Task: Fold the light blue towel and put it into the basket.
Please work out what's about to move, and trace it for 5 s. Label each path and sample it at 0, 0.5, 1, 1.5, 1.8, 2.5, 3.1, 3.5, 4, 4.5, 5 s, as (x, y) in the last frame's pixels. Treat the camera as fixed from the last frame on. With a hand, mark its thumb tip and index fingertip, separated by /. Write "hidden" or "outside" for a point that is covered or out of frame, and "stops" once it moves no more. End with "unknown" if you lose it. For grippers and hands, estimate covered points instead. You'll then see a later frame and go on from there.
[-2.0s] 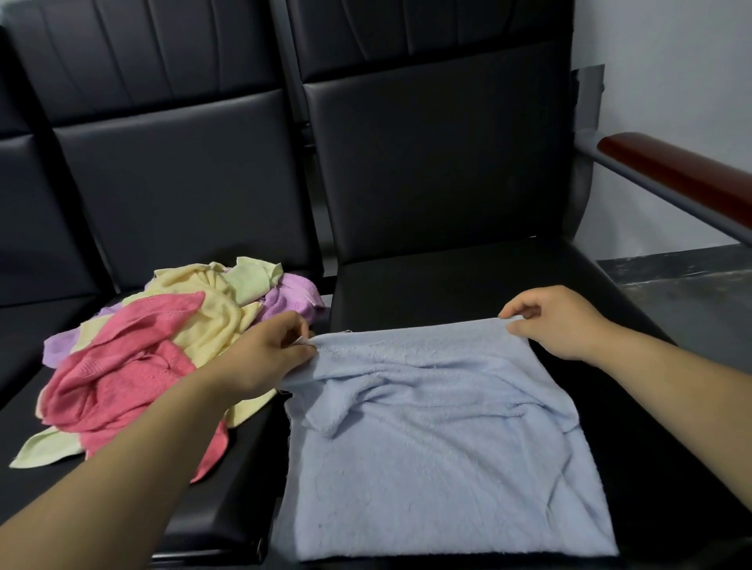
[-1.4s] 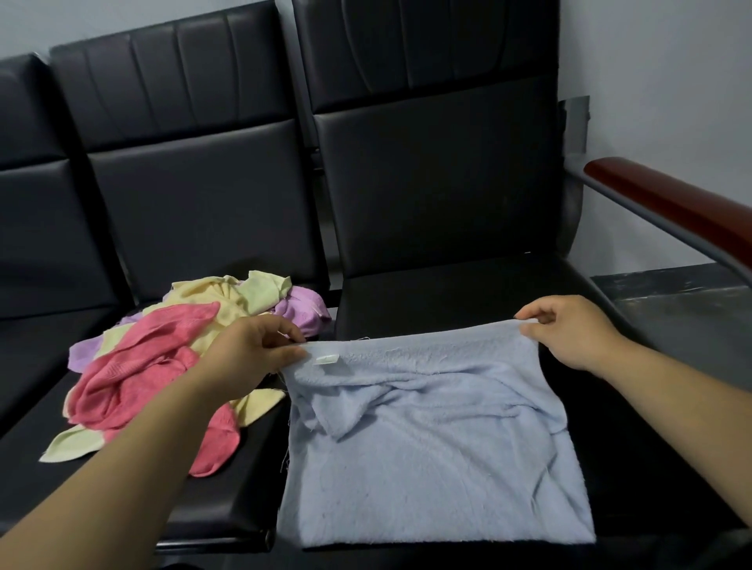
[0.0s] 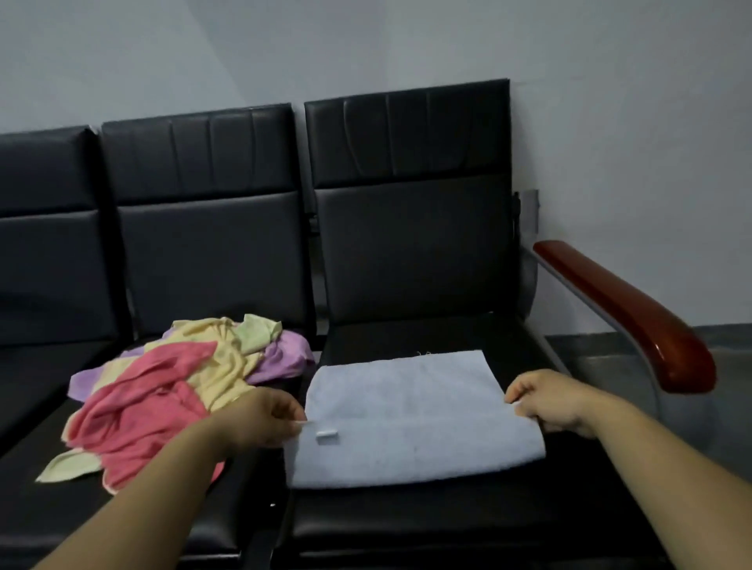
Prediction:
light blue towel: (414, 423) (405, 428) (394, 437) (392, 433) (396, 428) (406, 429) (404, 413) (410, 414) (409, 398) (412, 392) (405, 377)
left hand: (296, 430)/(296, 430) (293, 414)/(295, 414) (320, 395)/(309, 401) (311, 380)/(303, 383) (301, 389)/(296, 373) (331, 427)/(330, 410) (315, 368)/(316, 361) (389, 396)/(389, 385) (404, 406)/(396, 385) (402, 462)/(417, 451) (367, 399)/(365, 396)
right hand: (523, 416)/(509, 410) (488, 378)/(479, 371) (443, 377)/(438, 377) (436, 382)/(434, 383) (433, 381)/(432, 382) (464, 410)/(456, 398) (460, 356)/(458, 343) (448, 385)/(438, 369) (449, 439)/(438, 419) (453, 473)/(447, 445) (458, 401)/(454, 395)

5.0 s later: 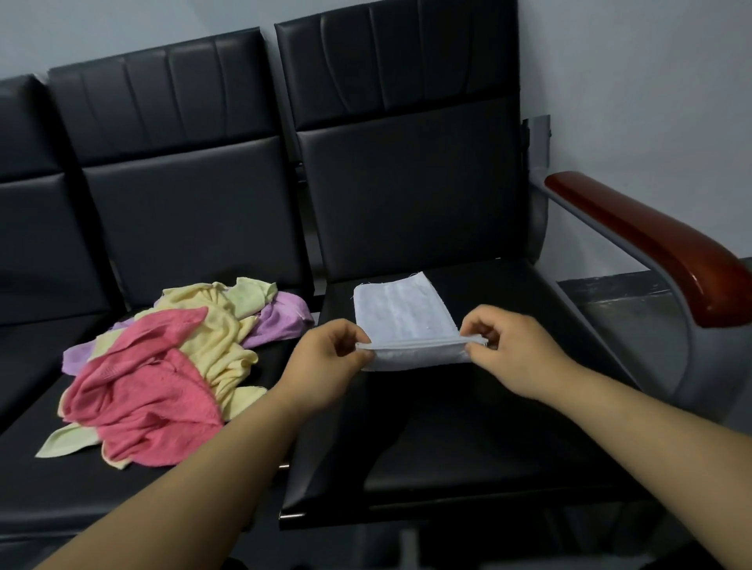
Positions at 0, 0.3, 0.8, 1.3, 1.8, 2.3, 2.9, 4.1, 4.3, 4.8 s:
light blue towel: (408, 327) (409, 359) (406, 379) (406, 383) (393, 368) (400, 378) (402, 370) (404, 374) (403, 379) (453, 338)
left hand: (368, 352)/(366, 349) (362, 373)/(357, 361) (344, 335)/(345, 326) (347, 341)/(347, 328) (391, 425)/(398, 398) (375, 418)/(384, 391) (360, 357)/(361, 348) (360, 373)/(382, 365) (361, 379)/(383, 370) (409, 364)/(423, 344)
right hand: (468, 349)/(463, 342) (475, 362)/(464, 354) (436, 320)/(431, 311) (429, 323)/(431, 315) (420, 422)/(411, 401) (423, 387)/(417, 382) (437, 363)/(425, 346) (429, 360)/(432, 355) (431, 364)/(432, 358) (495, 314)/(472, 298)

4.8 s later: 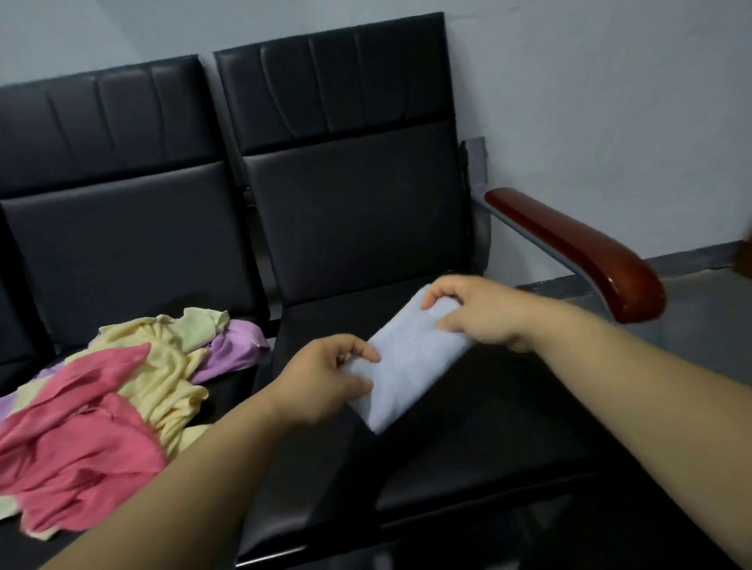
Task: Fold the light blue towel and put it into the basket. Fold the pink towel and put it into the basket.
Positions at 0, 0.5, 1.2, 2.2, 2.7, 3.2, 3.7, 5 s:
light blue towel: (408, 355) outside outside hidden hidden hidden hidden hidden
pink towel: (73, 441) (73, 441) (73, 441) (73, 441) (65, 443) (52, 433) (323, 383) (339, 398)
left hand: (366, 385)/(378, 363) outside outside (132, 440)/(128, 404) (52, 440)/(29, 423) (52, 405)/(48, 395) (302, 360)/(304, 340) (345, 361)/(345, 349)
right hand: (445, 328)/(422, 314) outside outside (238, 390)/(238, 360) (118, 463)/(114, 435) (143, 411)/(128, 402) (402, 301)/(399, 288) (371, 364)/(356, 356)

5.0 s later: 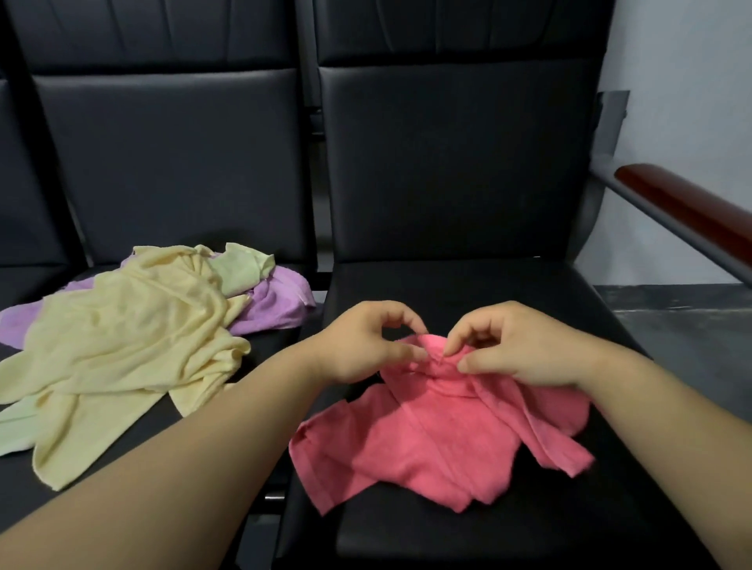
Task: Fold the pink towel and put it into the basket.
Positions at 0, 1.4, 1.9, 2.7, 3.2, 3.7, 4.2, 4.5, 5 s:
pink towel: (441, 425) (436, 409) (429, 397) (431, 393) (427, 396) (435, 409) (543, 472) (488, 395) outside
left hand: (422, 355)/(422, 339) (412, 330)/(416, 319) (376, 293)/(394, 296) (387, 334)/(395, 331) (386, 363)/(395, 358) (390, 382)/(399, 375) (401, 418)/(427, 381) (360, 306)/(406, 289) outside
right hand: (459, 368)/(443, 355) (477, 356)/(467, 352) (484, 377)/(467, 381) (489, 301)/(484, 310) (484, 306)/(475, 318) (500, 327)/(486, 340) (609, 402)/(603, 369) (530, 323)/(489, 308) outside

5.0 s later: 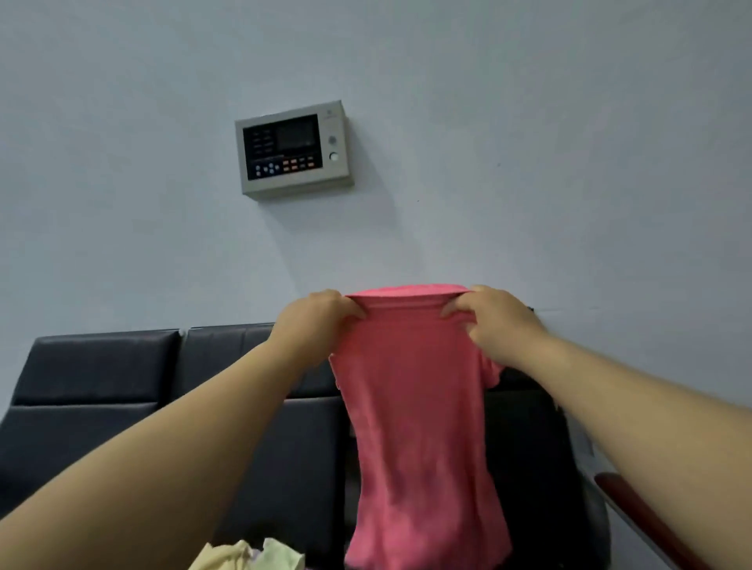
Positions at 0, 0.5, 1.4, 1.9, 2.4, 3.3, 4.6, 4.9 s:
pink towel: (421, 425) outside outside outside outside outside (452, 516) outside
left hand: (344, 321)/(366, 314) outside outside outside outside outside (329, 490)/(337, 495) outside
right hand: (472, 326)/(438, 316) outside outside outside outside outside (577, 486)/(558, 475) outside

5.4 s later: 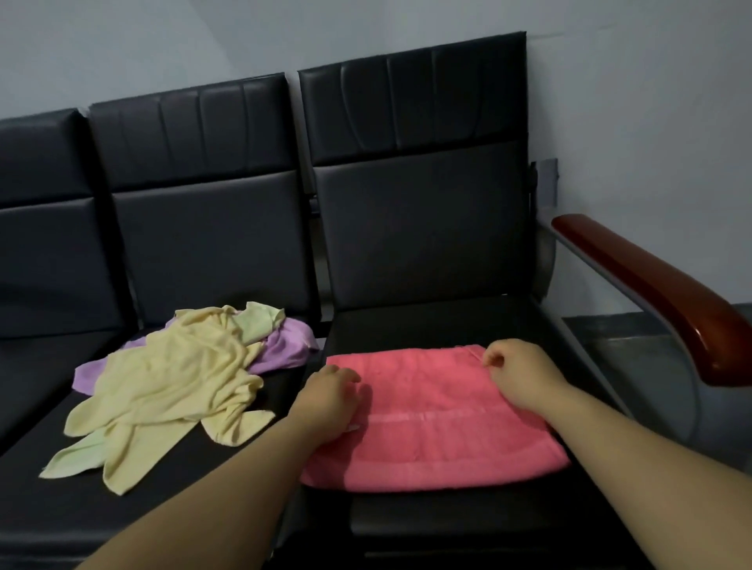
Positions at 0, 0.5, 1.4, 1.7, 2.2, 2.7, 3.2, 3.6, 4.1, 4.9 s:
pink towel: (429, 420) (439, 432) (434, 427) (434, 425) (426, 421) (421, 419) (424, 402) (433, 399) (433, 403) (420, 406)
left hand: (359, 389)/(358, 382) (400, 392)/(391, 375) (398, 393)/(387, 362) (398, 393)/(387, 362) (392, 389)/(380, 364) (348, 438)/(347, 424) (338, 361)/(339, 357) (371, 361)/(367, 348) (373, 370)/(372, 357) (354, 373)/(355, 364)
right hand: (495, 370)/(482, 372) (471, 373)/(462, 363) (497, 346)/(490, 341) (497, 350)/(490, 335) (486, 370)/(474, 363) (499, 429)/(486, 407) (491, 348)/(488, 333) (480, 338)/(477, 334) (487, 354)/(482, 351) (484, 373)/(472, 359)

